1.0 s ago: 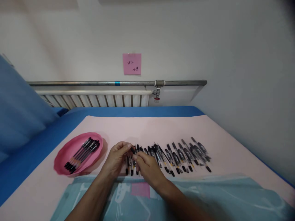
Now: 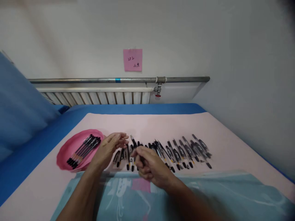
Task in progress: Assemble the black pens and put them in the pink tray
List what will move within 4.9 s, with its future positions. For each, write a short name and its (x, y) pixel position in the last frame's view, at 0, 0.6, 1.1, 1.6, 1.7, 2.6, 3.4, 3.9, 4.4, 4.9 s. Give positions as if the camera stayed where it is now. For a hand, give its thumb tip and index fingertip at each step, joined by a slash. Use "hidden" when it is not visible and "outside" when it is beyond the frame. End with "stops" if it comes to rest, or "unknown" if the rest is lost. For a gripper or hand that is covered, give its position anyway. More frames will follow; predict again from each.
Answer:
black pen with clear barrel: (138, 153) (141, 152) (133, 158) (133, 156) (134, 156) (137, 157) (80, 142) hidden hidden hidden
clear and black pen cap: (116, 157) (117, 153) (119, 141) (121, 139) (123, 140) (131, 144) (84, 136) hidden hidden hidden
black pen with clear barrel: (120, 155) (120, 155) (120, 155) (120, 155) (120, 155) (120, 155) (120, 155) (120, 155) (117, 154) (134, 154)
left hand: (122, 137)/(126, 139) (119, 154)/(117, 155) (121, 139)/(120, 139) (120, 137)/(120, 137) (122, 138)/(122, 138) (133, 143)/(130, 149) (81, 141)/(83, 138) (119, 144)/(118, 144) (117, 151)/(117, 151) (134, 153)/(132, 152)
right hand: (137, 149)/(135, 155) (139, 147)/(137, 153) (133, 157)/(134, 165) (133, 156)/(135, 165) (133, 155)/(135, 165) (135, 155)/(137, 162) (134, 156)/(131, 157) (134, 157)/(131, 159) (134, 159)/(131, 160) (138, 150)/(134, 153)

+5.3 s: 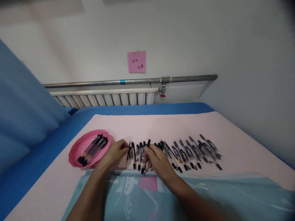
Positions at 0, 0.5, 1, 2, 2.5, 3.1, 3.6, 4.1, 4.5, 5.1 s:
black pen with clear barrel: (146, 157) (145, 159) (144, 160) (144, 161) (142, 166) stops
thin black ink refill: (129, 152) (129, 152) (128, 151) (126, 142) (125, 135) (127, 136) (128, 137) stops
left hand: (130, 150)/(130, 150) (127, 151)/(127, 153) (128, 146)/(126, 150) (127, 143)/(127, 144) (128, 137)/(127, 136) (130, 138)/(129, 137) (130, 138)/(129, 137) stops
right hand: (146, 148)/(146, 156) (144, 149)/(145, 157) (142, 150)/(144, 159) (142, 152)/(144, 161) (138, 159)/(142, 166) (137, 160)/(142, 167) stops

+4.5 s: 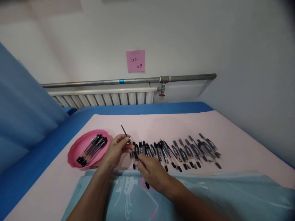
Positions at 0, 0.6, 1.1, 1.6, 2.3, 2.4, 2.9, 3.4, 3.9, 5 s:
thin black ink refill: (127, 137) (128, 137) (135, 141) (136, 148) hidden hidden hidden hidden hidden hidden
small silver pen tip: hidden hidden hidden hidden hidden hidden (133, 143) (135, 143) (136, 144) (139, 144)
left hand: (130, 138)/(129, 137) (131, 138)/(131, 138) (137, 144)/(136, 146) (135, 143)/(135, 146) (126, 150)/(127, 153) (126, 150)/(126, 153) (132, 141)/(131, 140) (135, 143)/(136, 142) (136, 143)/(136, 142) (141, 145)/(141, 146)
right hand: (136, 161)/(142, 167) (137, 162)/(142, 167) (138, 159)/(142, 164) (138, 159)/(143, 166) (138, 157)/(145, 164) (138, 157)/(145, 164) (138, 159)/(144, 165) (138, 159)/(141, 165) (139, 158)/(142, 164) (140, 155)/(144, 162)

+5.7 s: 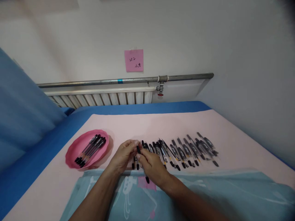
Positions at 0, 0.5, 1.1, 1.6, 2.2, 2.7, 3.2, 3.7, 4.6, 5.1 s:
black pen with clear barrel: (143, 164) (143, 166) (143, 165) (142, 167) (142, 170) (142, 172) (149, 157) (150, 156) (141, 168) (141, 169)
clear and black pen cap: (130, 152) (130, 152) (130, 152) (130, 152) (130, 152) (130, 152) (130, 152) (130, 150) (126, 139) (128, 140)
left hand: (138, 141)/(139, 144) (139, 144)/(139, 146) (139, 143)/(141, 144) (140, 144)/(139, 147) (137, 143)/(138, 146) (136, 144)/(137, 147) (131, 140)/(131, 141) (131, 149)/(129, 151) (128, 140)/(127, 138) (129, 140)/(129, 138)
right hand: (139, 154)/(141, 161) (138, 155)/(142, 162) (139, 155)/(142, 161) (138, 156)/(140, 163) (138, 155)/(138, 163) (137, 155)/(135, 162) (146, 145)/(142, 149) (147, 144)/(144, 147) (136, 157)/(140, 165) (134, 159)/(140, 167)

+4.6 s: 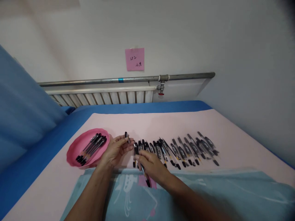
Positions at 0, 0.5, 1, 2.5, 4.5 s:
left hand: (129, 138)/(128, 137) (130, 139)/(130, 136) (131, 139)/(130, 137) (135, 138)/(133, 141) (113, 136)/(112, 134)
right hand: (137, 155)/(141, 164) (135, 158)/(141, 166) (136, 157)/(141, 166) (137, 160)/(141, 167) (141, 152)/(139, 156)

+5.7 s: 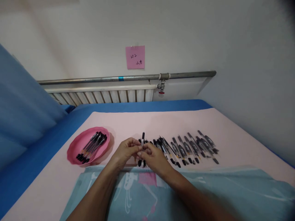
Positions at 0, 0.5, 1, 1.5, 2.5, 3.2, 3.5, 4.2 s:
black pen with clear barrel: (142, 147) (143, 146) (143, 147) (144, 146) (142, 147) (138, 155) stops
thin black ink refill: hidden (135, 151) (135, 151) (129, 152) (126, 151) (120, 133) stops
left hand: (142, 147)/(140, 145) (133, 142)/(133, 143) (133, 143)/(131, 143) (129, 146)/(128, 146) (126, 149)/(125, 151) (119, 131)/(119, 131) stops
right hand: (140, 152)/(140, 150) (142, 150)/(141, 149) (141, 151)/(140, 149) (142, 150)/(141, 149) (140, 151)/(140, 150) (140, 159)/(139, 161) (140, 160)/(140, 163) (140, 160)/(138, 162)

